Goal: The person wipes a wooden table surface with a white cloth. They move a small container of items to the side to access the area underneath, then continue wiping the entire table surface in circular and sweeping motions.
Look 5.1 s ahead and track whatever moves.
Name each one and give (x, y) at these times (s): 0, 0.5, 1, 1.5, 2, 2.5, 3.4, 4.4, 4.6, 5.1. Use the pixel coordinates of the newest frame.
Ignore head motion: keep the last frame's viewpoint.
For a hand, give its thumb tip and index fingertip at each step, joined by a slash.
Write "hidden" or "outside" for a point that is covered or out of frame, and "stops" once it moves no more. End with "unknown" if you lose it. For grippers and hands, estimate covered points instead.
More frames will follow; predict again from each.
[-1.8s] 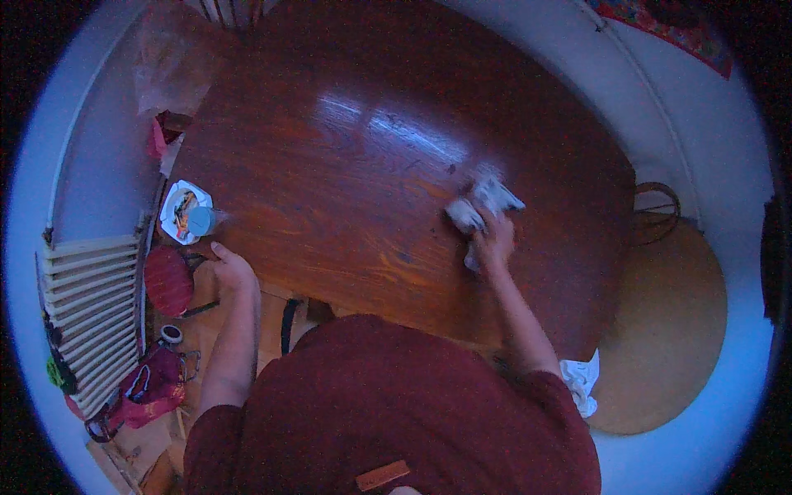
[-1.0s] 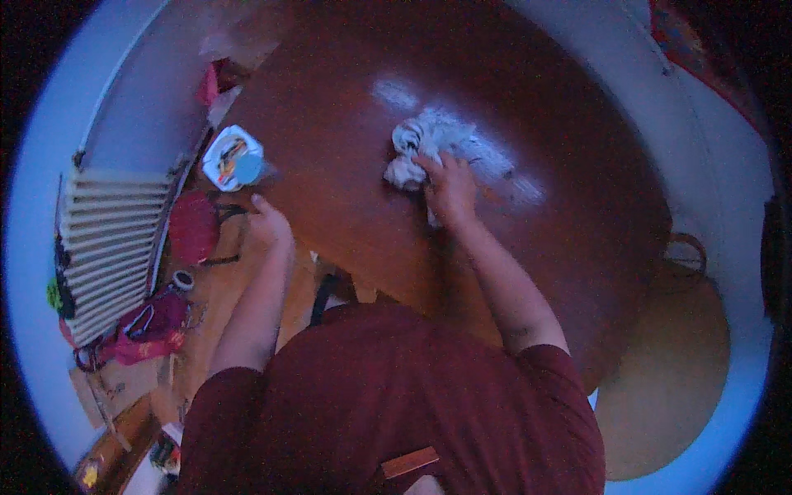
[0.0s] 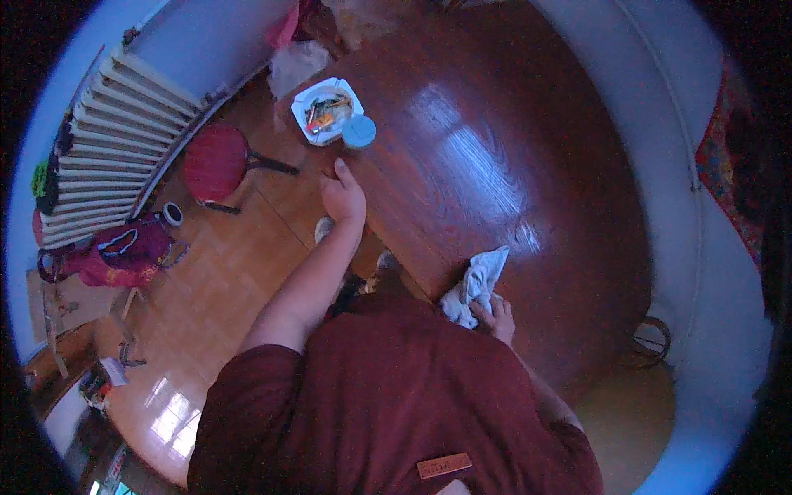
white cleaning cloth: (474, 288) (452, 237) (429, 163) (448, 162) (494, 249) (475, 230) (461, 210) (475, 231) (500, 274) (496, 299)
right hand: (475, 312)/(465, 296) (462, 270)/(455, 249) (447, 202)/(433, 180) (457, 190)/(450, 165) (494, 278)/(493, 253) (478, 259)/(476, 238) (466, 237)/(460, 213) (478, 267)/(481, 242) (493, 302)/(499, 278) (491, 331)/(495, 315)

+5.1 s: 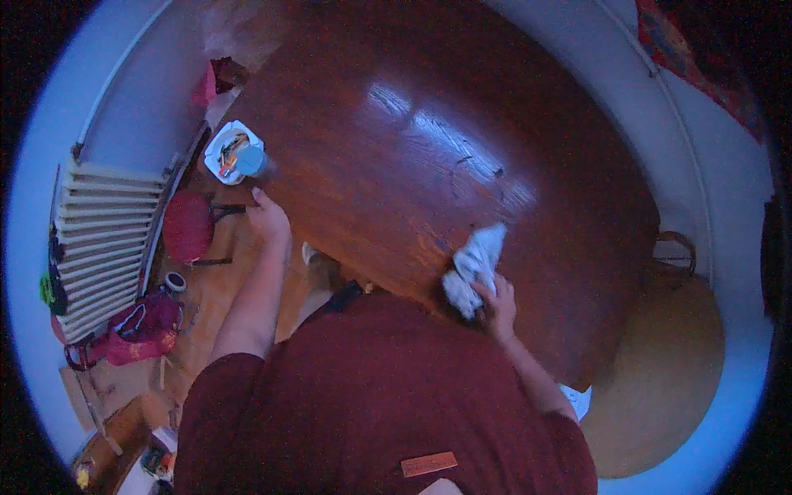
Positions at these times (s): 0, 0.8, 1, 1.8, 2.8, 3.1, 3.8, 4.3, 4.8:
white cleaning cloth: (473, 269) (390, 252) (311, 209) (358, 249) (372, 239) (415, 269) (442, 279) (413, 243) (458, 267)
left hand: (255, 188)/(252, 200) (248, 283)/(253, 280) (248, 337)/(252, 338) (249, 320)/(248, 317) (262, 324)/(260, 322) (257, 305)/(254, 298) (278, 322)/(271, 315) (350, 268)/(340, 246) (397, 269)/(394, 225)
right hand: (480, 303)/(475, 286) (408, 276)/(388, 258) (329, 233)/(311, 213) (382, 271)/(366, 259) (386, 262)/(377, 236) (431, 293)/(430, 271) (452, 303)/(453, 284) (428, 270)/(416, 254) (458, 292)/(453, 275)

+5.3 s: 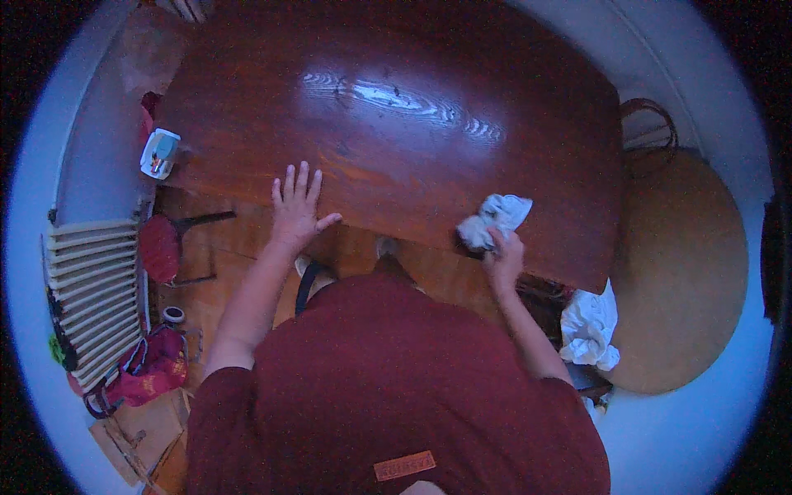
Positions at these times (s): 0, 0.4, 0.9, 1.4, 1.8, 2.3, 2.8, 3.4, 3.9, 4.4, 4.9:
white cleaning cloth: (493, 220) (414, 196) (369, 188) (472, 207) (509, 210) (399, 198) (527, 228) (589, 259) (589, 260) (544, 237) (591, 260)
right hand: (490, 252)/(489, 229) (438, 224)/(430, 207) (388, 215)/(378, 202) (468, 224)/(465, 205) (509, 238)/(513, 227) (402, 217)/(406, 208) (518, 245)/(522, 234) (580, 279)/(585, 264) (585, 276)/(586, 272) (547, 253)/(551, 238) (571, 270)/(591, 261)

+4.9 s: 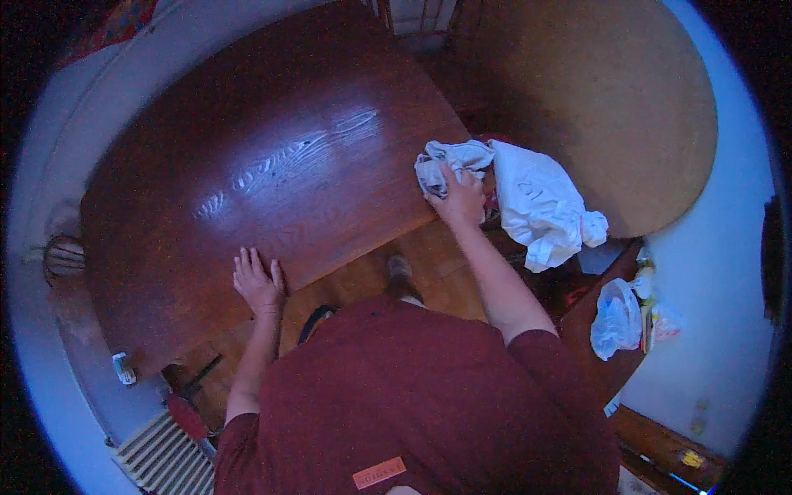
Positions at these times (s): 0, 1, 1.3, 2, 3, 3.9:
white cleaning cloth: (445, 166) (325, 244) (464, 167) (382, 163) (400, 137) (315, 179)
right hand: (432, 197)/(447, 166) (339, 241)/(336, 235) (466, 186)/(468, 167) (389, 186)/(384, 169) (410, 158)/(413, 147) (322, 185)/(334, 179)

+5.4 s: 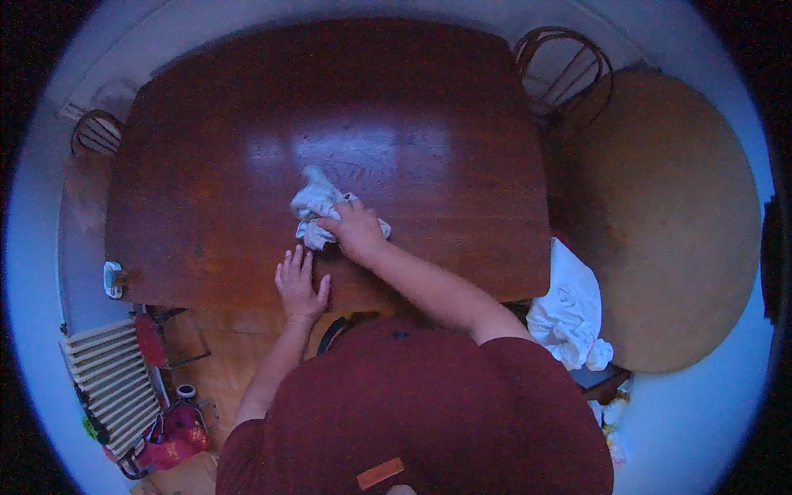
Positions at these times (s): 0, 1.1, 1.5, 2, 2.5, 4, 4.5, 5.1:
white cleaning cloth: (322, 210) (456, 149) (436, 141) (358, 130) (373, 119) (501, 152) (403, 155) (431, 160)
left hand: (325, 277)/(308, 252) (297, 240)/(276, 224) (299, 245)/(278, 228) (302, 241)/(281, 223) (305, 240)/(283, 223) (307, 240)/(285, 225) (295, 237)/(274, 222) (286, 252)/(266, 238)
right hand: (334, 232)/(324, 224) (459, 175)/(453, 152) (456, 173)/(445, 145) (383, 154)/(367, 139) (390, 144)/(374, 129) (501, 175)/(495, 153) (422, 179)/(411, 157) (444, 173)/(445, 165)

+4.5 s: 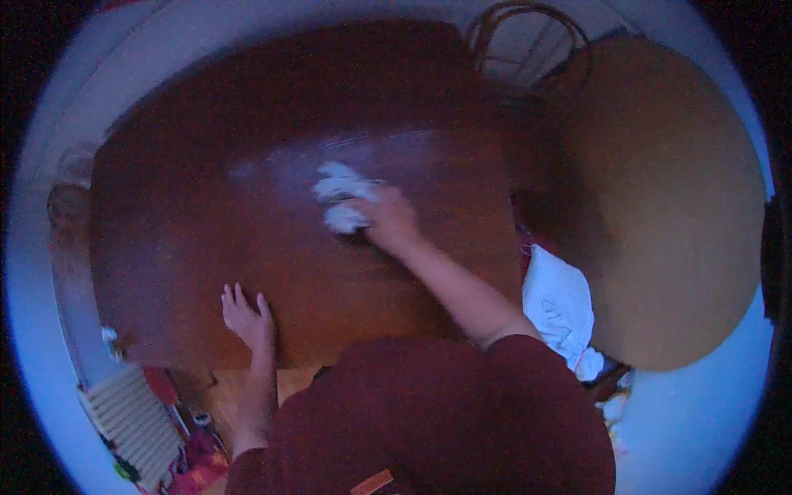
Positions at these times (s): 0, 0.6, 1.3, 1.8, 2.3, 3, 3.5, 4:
white cleaning cloth: (345, 198) (375, 201) (435, 198) (364, 226) (306, 245) (320, 190) (277, 217) (374, 155)
left hand: (257, 297)/(236, 285) (253, 310)/(232, 301) (245, 311)/(223, 302) (246, 308)/(224, 298) (259, 309)/(237, 299) (258, 313)/(235, 302) (264, 312)/(241, 301) (269, 309)/(246, 299)
right hand: (371, 219)/(355, 199) (389, 214)/(393, 201) (446, 222)/(446, 204) (396, 235)/(385, 216) (319, 254)/(326, 239) (352, 197)/(346, 180) (289, 233)/(299, 217) (367, 185)/(373, 167)

